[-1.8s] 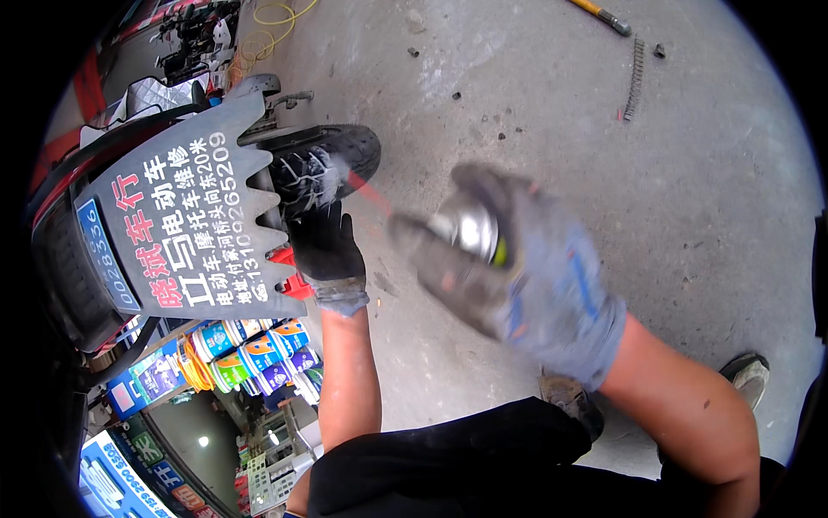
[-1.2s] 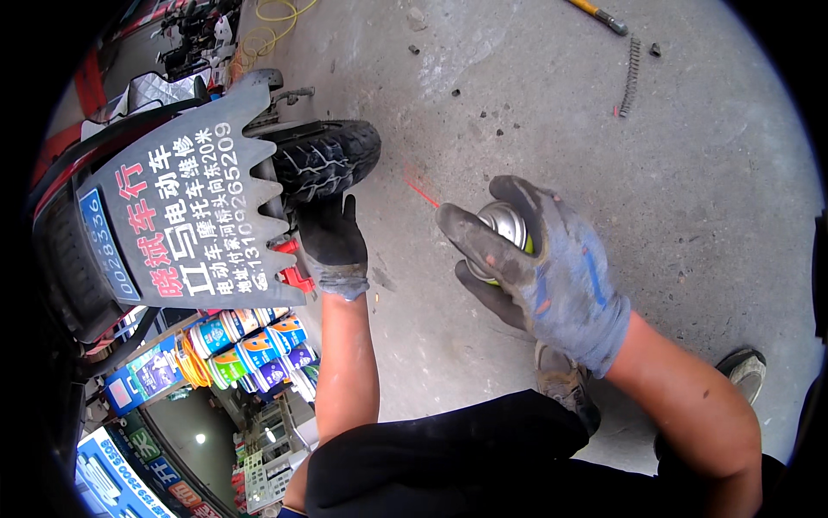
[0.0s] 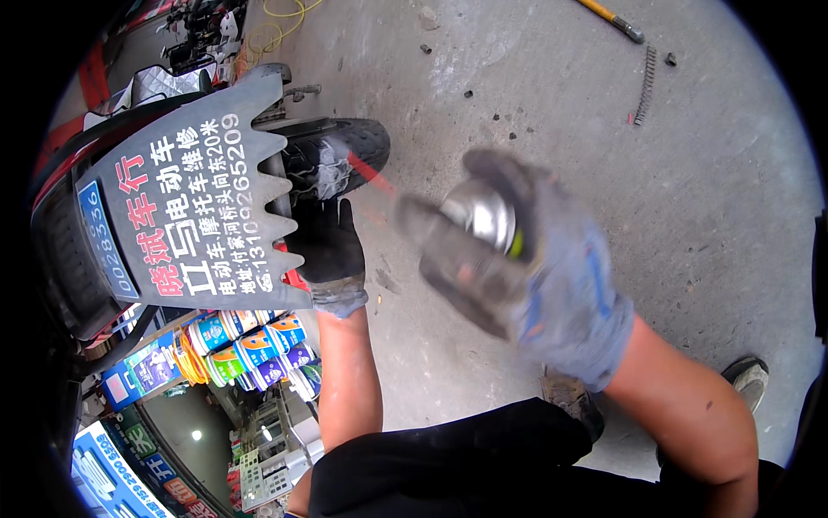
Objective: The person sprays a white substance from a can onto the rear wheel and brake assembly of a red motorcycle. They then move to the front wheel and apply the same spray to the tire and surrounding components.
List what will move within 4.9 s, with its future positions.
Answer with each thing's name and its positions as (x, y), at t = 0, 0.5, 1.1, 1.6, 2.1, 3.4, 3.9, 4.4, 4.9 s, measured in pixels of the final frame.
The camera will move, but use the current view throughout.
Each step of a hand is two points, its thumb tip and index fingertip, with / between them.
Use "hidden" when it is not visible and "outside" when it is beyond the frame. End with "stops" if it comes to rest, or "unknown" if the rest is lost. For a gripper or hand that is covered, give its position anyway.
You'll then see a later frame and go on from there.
green spray can with red straw: (485, 220) (488, 219) (483, 267) (485, 270) (479, 224) (769, 131) stops
left hand: (298, 225)/(300, 192) (290, 232)/(293, 198) (278, 228)/(294, 191) (288, 228)/(298, 201) (271, 239)/(294, 194) (291, 232)/(293, 197) (296, 234)/(302, 198) stops
right hand: (439, 291)/(394, 241) (441, 281)/(389, 242) (466, 303)/(416, 257) (472, 302)/(420, 257) (420, 270)/(390, 213) unknown

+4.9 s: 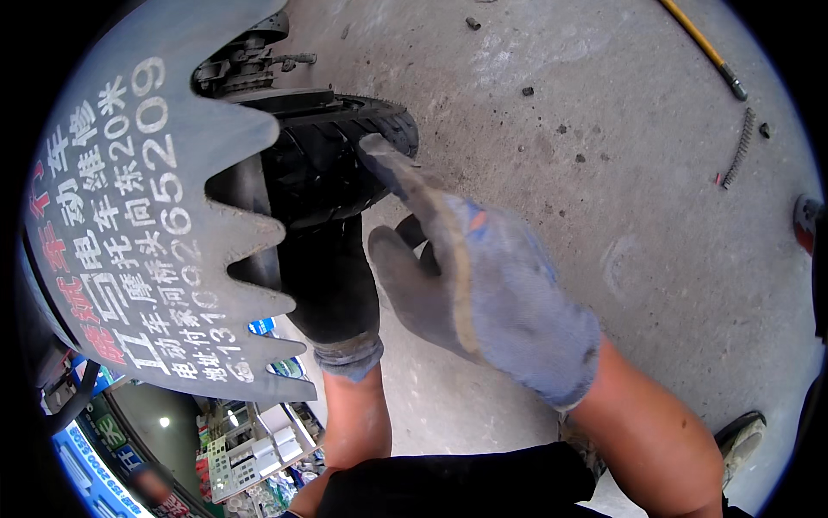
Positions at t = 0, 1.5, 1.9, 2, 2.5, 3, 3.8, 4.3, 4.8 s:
green spray can with red straw: (807, 224) (807, 224) (807, 224) (807, 224) (807, 224) (807, 224) (757, 246) (506, 287) (493, 254)
left hand: (273, 266)/(284, 210) (372, 284)/(444, 246) (487, 445)/(513, 431) (454, 515)/(478, 460) (455, 508)/(564, 391) (643, 364)/(635, 328) (593, 487)/(582, 464) (573, 514)/(569, 485) (570, 514)/(568, 479)

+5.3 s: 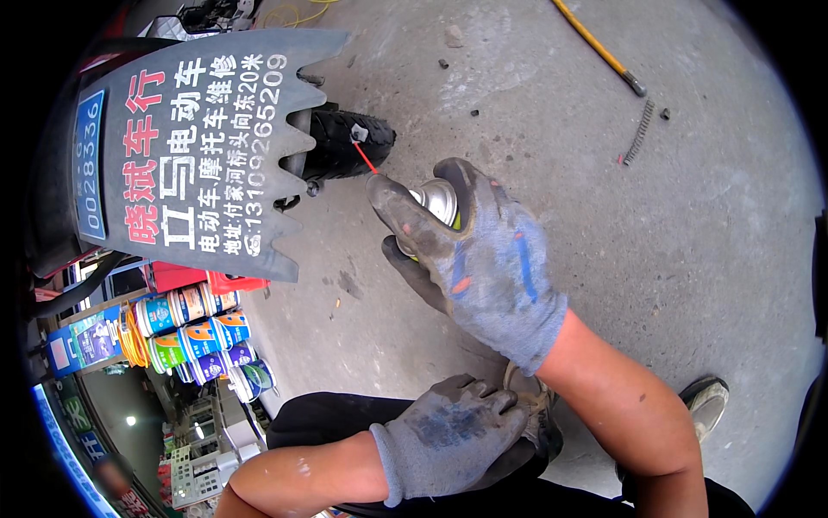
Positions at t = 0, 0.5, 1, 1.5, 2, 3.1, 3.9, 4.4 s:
green spray can with red straw: (435, 211) (440, 235) (441, 257) (421, 196) (423, 195) (424, 224) (447, 254) (481, 279)
left hand: (518, 451)/(510, 417) (517, 453)/(509, 421) (521, 454)/(512, 420) (520, 453)/(508, 425) (517, 453)/(506, 425) (502, 402)/(482, 389) (351, 278)/(359, 266) (315, 183)/(310, 154)
right hand: (416, 250)/(375, 194) (415, 270)/(395, 220) (426, 289)/(390, 232) (399, 229)/(378, 180) (391, 235)/(362, 180) (407, 244)/(371, 198) (436, 276)/(393, 239) (471, 301)/(433, 261)

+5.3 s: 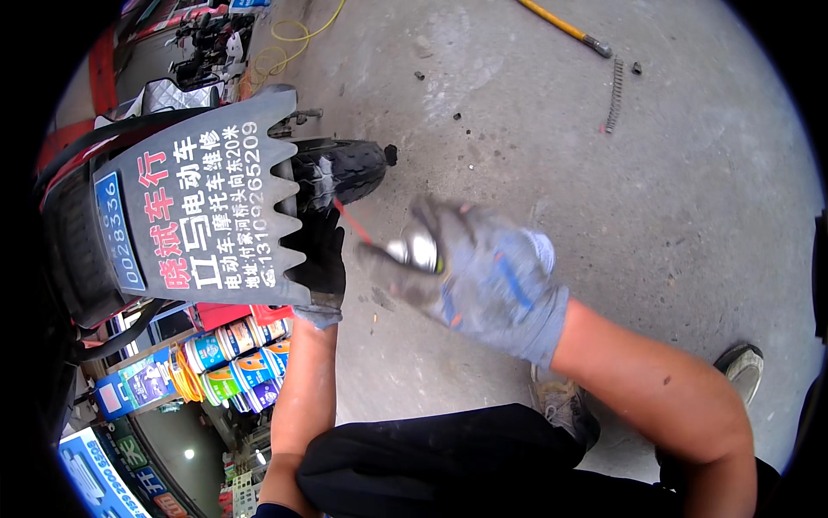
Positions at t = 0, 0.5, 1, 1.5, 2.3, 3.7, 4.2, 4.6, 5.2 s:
green spray can with red straw: (430, 251) (442, 274) (441, 273) (461, 252) (439, 259) hidden hidden hidden hidden
black motorcycle rear wheel: (336, 172) (335, 174) (334, 175) (338, 173) (336, 175) (347, 182) (369, 177) (370, 173) (348, 178)
left hand: (276, 233)/(297, 198) (303, 231)/(315, 208) (300, 226)/(313, 201) (287, 226)/(302, 195) (318, 224)/(304, 199) (336, 219)/(326, 202) (349, 220)/(342, 204) (332, 217)/(330, 199) (322, 227)/(326, 205)
right hand: (417, 288)/(363, 253) (433, 294)/(382, 273) (429, 287)/(385, 257) (433, 278)/(393, 252) (432, 282)/(379, 254) unknown

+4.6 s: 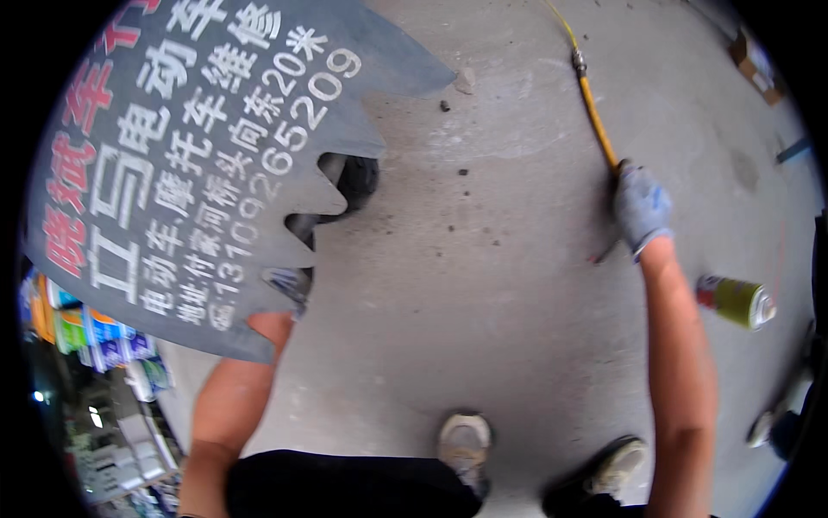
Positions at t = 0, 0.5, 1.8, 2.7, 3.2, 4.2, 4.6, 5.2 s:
black motorcycle rear wheel: (349, 184) (314, 181) (295, 169) (287, 172) (301, 178) (313, 179) (309, 178) (315, 183)
small dark stone: (444, 106) (444, 106) (368, 218) (344, 178) (342, 177) (345, 176) (341, 177) (354, 178)
left hand: (266, 205)/(269, 180) (250, 213)/(263, 187) (283, 229)/(276, 196) (288, 240)/(284, 225) (287, 237)/(286, 224) (290, 243)/(292, 230) (275, 233)/(279, 218) (276, 227)/(279, 202)
right hand: (626, 177)/(624, 174) (479, 120)/(483, 130) (368, 238)/(358, 231) (343, 194)/(340, 176) (343, 194)/(341, 187) (347, 195)/(347, 182) (345, 189)/(340, 184) (354, 192)/(352, 187)

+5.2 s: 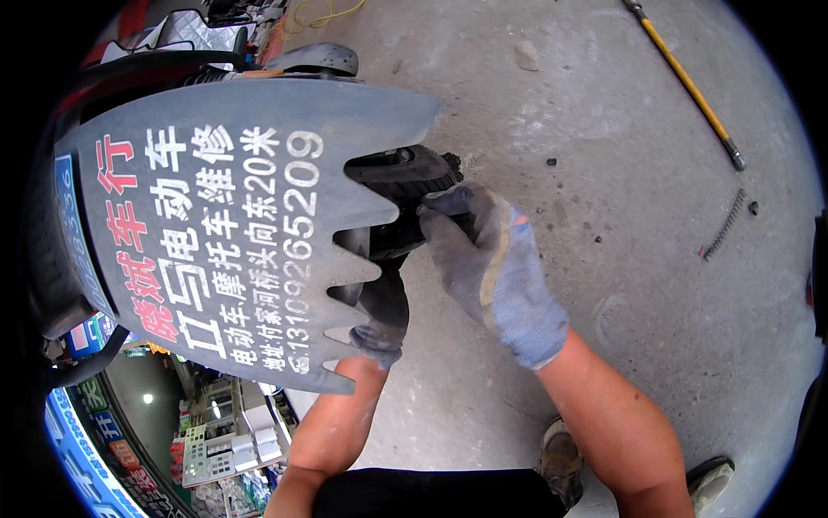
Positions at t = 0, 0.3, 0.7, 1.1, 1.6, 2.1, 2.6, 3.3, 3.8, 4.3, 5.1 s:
black motorcycle rear wheel: (402, 198) (395, 200) (396, 198) (382, 199) (398, 197) (404, 203) (403, 203) (398, 194) (378, 194) (362, 197) (390, 187)
small dark stone: (420, 206) (417, 207) (421, 206) (432, 218) hidden hidden hidden hidden (687, 89) stops
left hand: (370, 249)/(370, 223) (366, 256)/(370, 230) (379, 250)/(374, 228) (394, 258)/(389, 245) (376, 255)/(378, 231) (388, 258)/(379, 229) (364, 255)/(369, 225) (406, 246)/(385, 209) (369, 232)/(353, 189) (362, 241)/(364, 204) (438, 221)/(414, 186)
right hand: (430, 215)/(428, 208) (427, 216)/(425, 212) (432, 217)/(433, 210) (435, 222)/(430, 223) (421, 215)/(424, 227) (422, 217)/(427, 229) (422, 213)/(427, 231) (635, 205)/(642, 195) (416, 246)/(425, 192) (397, 241)/(400, 194) (788, 342)/(791, 331)

